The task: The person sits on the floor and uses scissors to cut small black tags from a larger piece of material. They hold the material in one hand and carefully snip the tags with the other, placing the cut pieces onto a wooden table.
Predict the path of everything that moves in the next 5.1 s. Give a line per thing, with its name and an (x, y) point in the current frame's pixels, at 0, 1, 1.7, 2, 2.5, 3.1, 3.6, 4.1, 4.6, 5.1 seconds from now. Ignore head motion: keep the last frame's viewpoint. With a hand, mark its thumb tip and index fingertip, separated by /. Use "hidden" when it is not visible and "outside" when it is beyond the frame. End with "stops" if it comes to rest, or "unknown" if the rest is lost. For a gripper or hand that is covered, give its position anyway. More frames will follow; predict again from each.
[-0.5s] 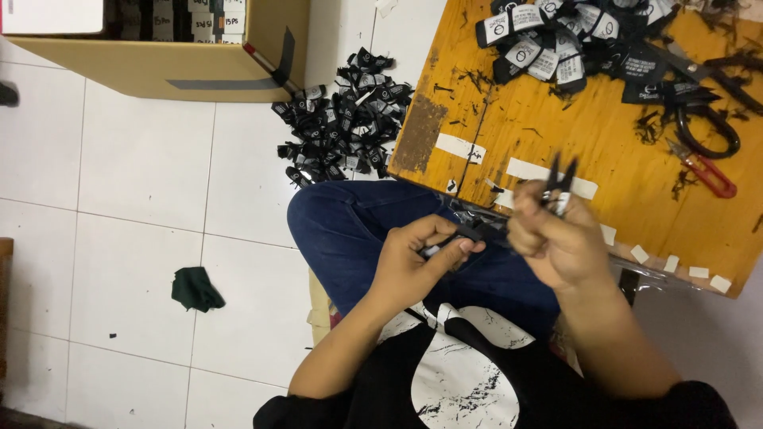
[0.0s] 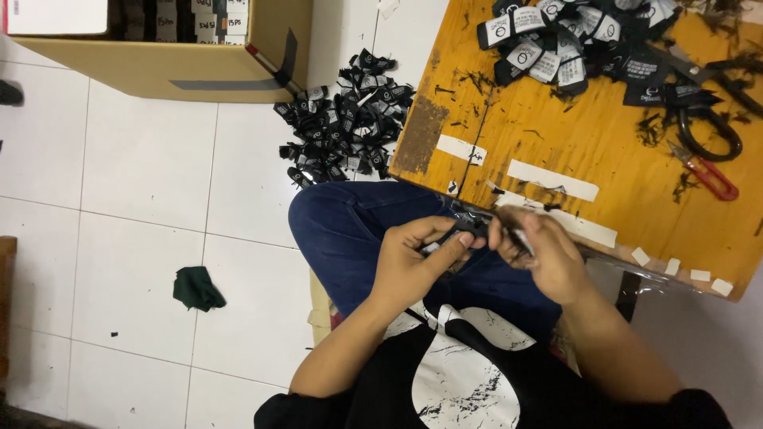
small metal thread snips: (520, 241) (488, 245) (489, 244) (488, 244) (488, 244) (487, 243) (486, 244) (518, 263) (512, 276) (515, 294)
black fabric tag with white print: (465, 230) (462, 240) (464, 239) (464, 237) (465, 237) (465, 238) (464, 238) (455, 245) (458, 252) (459, 270)
left hand: (475, 240)/(477, 232) (468, 239)/(470, 234) (469, 234)/(470, 231) (471, 234)/(472, 229) (470, 234)/(471, 231) (475, 236)/(474, 234) (475, 237)/(473, 232) (449, 222)/(455, 227) (446, 246)/(463, 220) (445, 260)/(466, 250)
right hand: (524, 217)/(490, 240) (494, 226)/(506, 278) (491, 224)/(508, 277) (493, 224)/(507, 277) (491, 224)/(505, 275) (492, 225)/(507, 275) (491, 226)/(500, 277) (464, 266)/(472, 243) (471, 264)/(470, 252) (477, 286)/(477, 276)

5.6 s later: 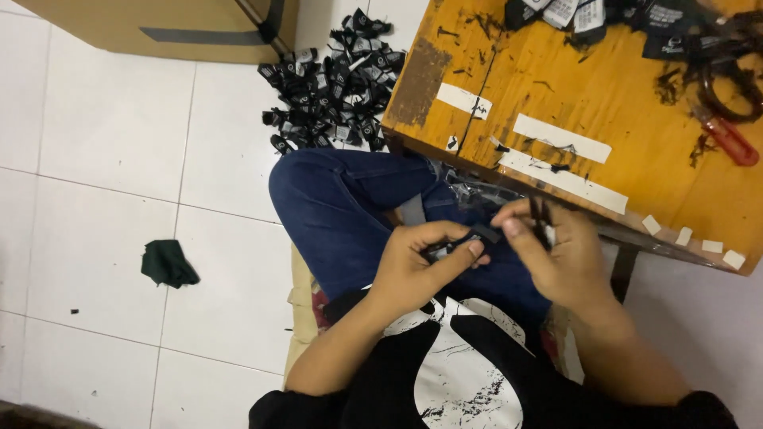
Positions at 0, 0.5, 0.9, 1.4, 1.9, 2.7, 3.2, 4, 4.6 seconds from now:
small metal thread snips: (544, 226) (501, 242) (494, 244) (489, 245) (489, 246) stops
black fabric tag with white print: (469, 240) (459, 227) (457, 228) (455, 231) (455, 232) stops
left hand: (487, 249)/(490, 247) (468, 237)/(470, 222) (470, 236)/(466, 221) (466, 238)/(464, 226) (468, 241)/(465, 227) (469, 244)/(466, 230) stops
right hand: (508, 224)/(497, 219) (506, 231)/(507, 276) (502, 223)/(502, 278) (495, 226)/(504, 281) (495, 229)/(509, 282) (494, 227)/(507, 280) (493, 234)/(504, 287) (492, 237)/(505, 286) (498, 230)/(507, 282)

